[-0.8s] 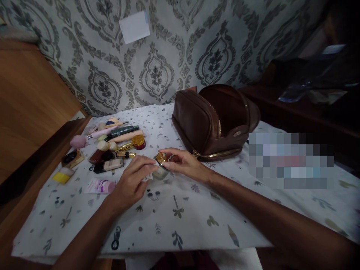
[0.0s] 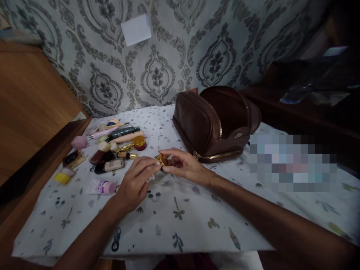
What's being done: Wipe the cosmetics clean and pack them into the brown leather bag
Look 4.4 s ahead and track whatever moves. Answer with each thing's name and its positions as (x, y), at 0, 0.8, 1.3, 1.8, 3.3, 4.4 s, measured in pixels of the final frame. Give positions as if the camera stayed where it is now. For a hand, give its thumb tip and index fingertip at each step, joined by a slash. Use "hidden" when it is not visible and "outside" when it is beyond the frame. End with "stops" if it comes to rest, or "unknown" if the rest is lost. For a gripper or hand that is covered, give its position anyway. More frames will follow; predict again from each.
frosted glass jar with gold lid: (160, 164) (160, 161) (162, 168) (163, 163) (162, 162) (166, 169)
white wipe: (153, 175) (148, 169) (153, 174) (150, 169) (157, 171) (158, 176)
left hand: (148, 174)/(164, 168) (143, 172)/(157, 163) (148, 175)/(163, 170) (144, 173)/(159, 167) (149, 176)/(165, 168) (153, 179)/(168, 170)
right hand: (163, 168)/(158, 153) (165, 164)/(159, 151) (162, 165)/(162, 162) (166, 161)/(160, 150) (163, 167)/(158, 151) (163, 161)/(163, 162)

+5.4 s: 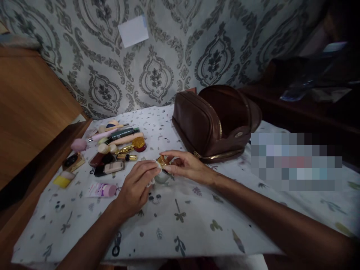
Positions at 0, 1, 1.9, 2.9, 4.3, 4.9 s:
frosted glass jar with gold lid: (161, 169) (162, 164) (161, 171) (162, 165) (160, 164) (163, 157)
white wipe: (154, 175) (154, 176) (153, 174) (153, 178) (151, 171) (162, 172)
left hand: (150, 178)/(164, 172) (151, 178)/(166, 171) (150, 177)/(160, 171) (149, 178)/(162, 172) (152, 172)/(159, 165) (151, 180)/(170, 168)
right hand: (164, 168)/(158, 157) (163, 167)/(161, 157) (162, 167)/(160, 164) (163, 166)/(160, 156) (163, 165)/(163, 156) (166, 160)/(168, 156)

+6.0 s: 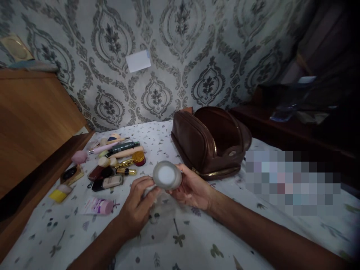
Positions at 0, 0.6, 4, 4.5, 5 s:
right hand: (170, 166)/(167, 180) (167, 167)/(168, 178) (257, 93)/(245, 111) (212, 153)/(202, 133) (210, 148)/(204, 132)

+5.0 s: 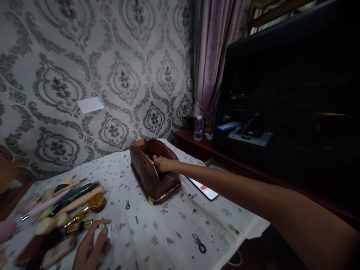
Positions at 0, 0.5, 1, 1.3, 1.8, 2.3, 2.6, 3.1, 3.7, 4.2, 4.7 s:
white wipe: (106, 233) (104, 232) (81, 256) outside outside outside outside outside (95, 198) (110, 218) (109, 221)
red jar with gold lid: (97, 203) (97, 203) (97, 203) (97, 203) (97, 203) (97, 203) (97, 203) (97, 203) (108, 211) (118, 219) (115, 219)
left hand: (108, 226)/(108, 222) (107, 225)/(109, 214) (83, 252)/(98, 242) outside outside outside outside outside (101, 203)/(102, 193) (110, 228)/(116, 205) (105, 225)/(115, 212)
right hand: (157, 174)/(152, 161) (153, 231)/(157, 234) (97, 245)/(102, 244) (84, 259)/(90, 257) (92, 246)/(94, 249) (92, 246)/(94, 249) (93, 244)/(94, 249) (95, 240)/(95, 245) (97, 241)/(96, 245) (116, 231)/(115, 200) (111, 235)/(114, 217)

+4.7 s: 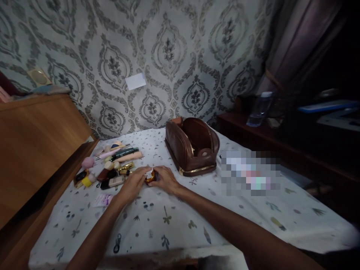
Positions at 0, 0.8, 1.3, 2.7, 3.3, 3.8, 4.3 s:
white wipe: (148, 174) (141, 178) (141, 175) stops
left hand: (146, 175)/(153, 170) (140, 178)/(147, 173) (142, 174)/(148, 169) (146, 176)/(148, 171) (153, 179)/(151, 172) (150, 178)/(150, 170) (147, 174)/(149, 171)

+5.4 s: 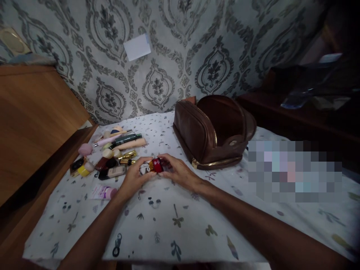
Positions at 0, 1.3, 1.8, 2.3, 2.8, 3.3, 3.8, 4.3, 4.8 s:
white wipe: (145, 168) (145, 168) (146, 170) (158, 157) (152, 156) (150, 171) (144, 170) (148, 170) (148, 169)
red jar with gold lid: (156, 165) (157, 167) (159, 165) (164, 156) (162, 156) (159, 163) (153, 166) (158, 169) (157, 167)
left hand: (155, 171)/(153, 159) (153, 166)/(154, 161) (151, 167)/(157, 162) (154, 169)/(164, 159) (149, 167)/(155, 155) (161, 175)/(155, 154) (157, 172)/(152, 156) (155, 171)/(157, 161) (159, 174)/(156, 161)
right hand: (160, 174)/(156, 159) (160, 176)/(156, 160) (158, 173)/(159, 162) (161, 161)/(162, 157) (164, 160)/(159, 156) (157, 172)/(157, 157) (159, 168)/(155, 153) (157, 165)/(159, 166) (159, 172)/(155, 158)

